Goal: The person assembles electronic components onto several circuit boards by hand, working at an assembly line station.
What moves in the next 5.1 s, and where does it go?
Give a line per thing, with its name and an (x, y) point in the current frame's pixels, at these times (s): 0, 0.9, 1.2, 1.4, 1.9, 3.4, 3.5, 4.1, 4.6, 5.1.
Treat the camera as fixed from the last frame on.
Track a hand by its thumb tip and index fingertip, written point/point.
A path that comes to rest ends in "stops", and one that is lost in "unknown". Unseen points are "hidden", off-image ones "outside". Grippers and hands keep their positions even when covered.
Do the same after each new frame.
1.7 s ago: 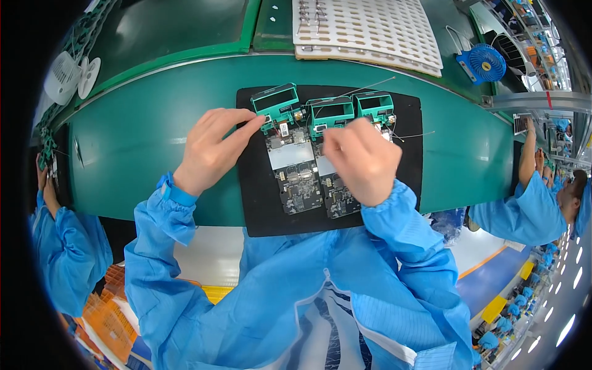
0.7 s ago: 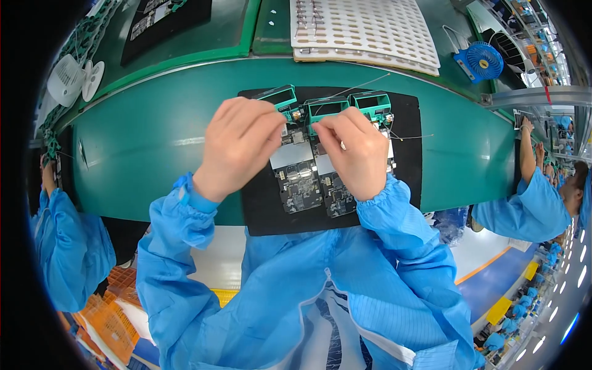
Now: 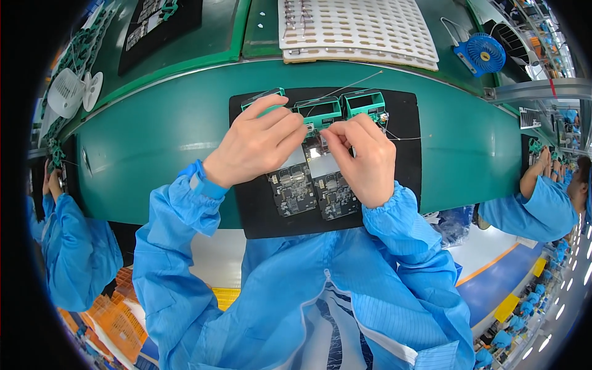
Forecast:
black foam tray with three circuit boards: (326, 161) (326, 161) (326, 161) (385, 141) (479, 137) (491, 153) stops
black foam tray with three circuit boards: (159, 26) (159, 26) (159, 26) (159, 26) (159, 26) (181, 128) (200, 164) (326, 155) stops
circuit board with green housing: hidden hidden hidden hidden hidden (183, 134) (183, 134) (183, 134) (377, 152) (379, 145)
circuit board with green housing: hidden hidden hidden hidden hidden (159, 111) (159, 111) (159, 111) (327, 146) (333, 157)
left hand: (293, 138)/(302, 128) (218, 155)/(220, 140) (232, 132)/(237, 113) (298, 127)/(295, 101) (457, 159)/(450, 123) (185, 201)/(185, 191) (219, 244)/(218, 232) (262, 156)/(264, 123) (312, 125)/(316, 83) (281, 117)/(284, 76)
right hand: (326, 135)/(332, 133) (472, 193)/(470, 196) (420, 222)/(427, 217) (435, 207)/(441, 204) (478, 185)/(476, 183) (271, 217)/(263, 205) (254, 213)/(256, 212) (419, 155)/(427, 151) (383, 104)/(377, 93) (365, 47)/(363, 43)

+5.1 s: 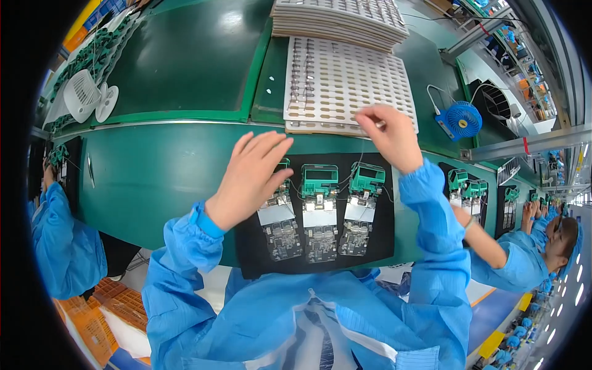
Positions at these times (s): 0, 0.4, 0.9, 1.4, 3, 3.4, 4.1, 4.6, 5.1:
small flex-cable components: hidden (307, 94) (318, 94) (357, 191) (365, 205) (346, 220) (317, 189) (318, 188) (318, 225)
left hand: (283, 174)/(291, 141) (291, 138)/(294, 119) (290, 138)/(294, 119) (345, 191)/(351, 183) (346, 184)/(367, 169) (334, 225)/(344, 218) (310, 181)/(313, 172) (299, 192)/(317, 176) (284, 193)/(314, 173)
right hand: (360, 120)/(359, 115) (299, 97)/(318, 103) (325, 95)/(326, 103) (360, 208)/(353, 208) (373, 204)/(362, 206) (354, 219)/(346, 221) (321, 199)/(326, 200) (322, 197)/(323, 197) (331, 222)/(327, 226)

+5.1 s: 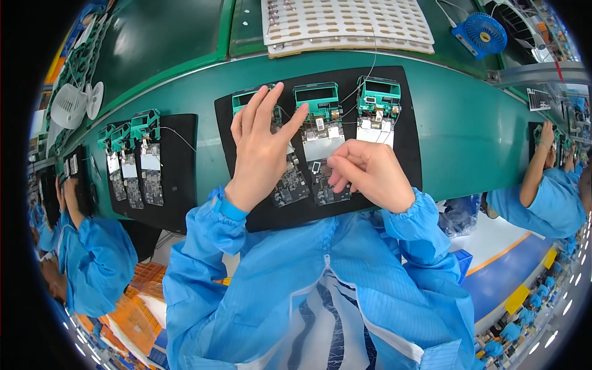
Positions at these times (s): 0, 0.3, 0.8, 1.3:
small flex-cable components: (319, 167) (305, 164) (251, 139) (252, 131)
left hand: (276, 137)/(305, 108) (277, 134)/(291, 108) (240, 139)/(241, 128) (242, 125)/(246, 115)
right hand: (334, 162)/(332, 167) (320, 163)/(317, 169) (264, 155)/(267, 152) (259, 142)/(268, 141)

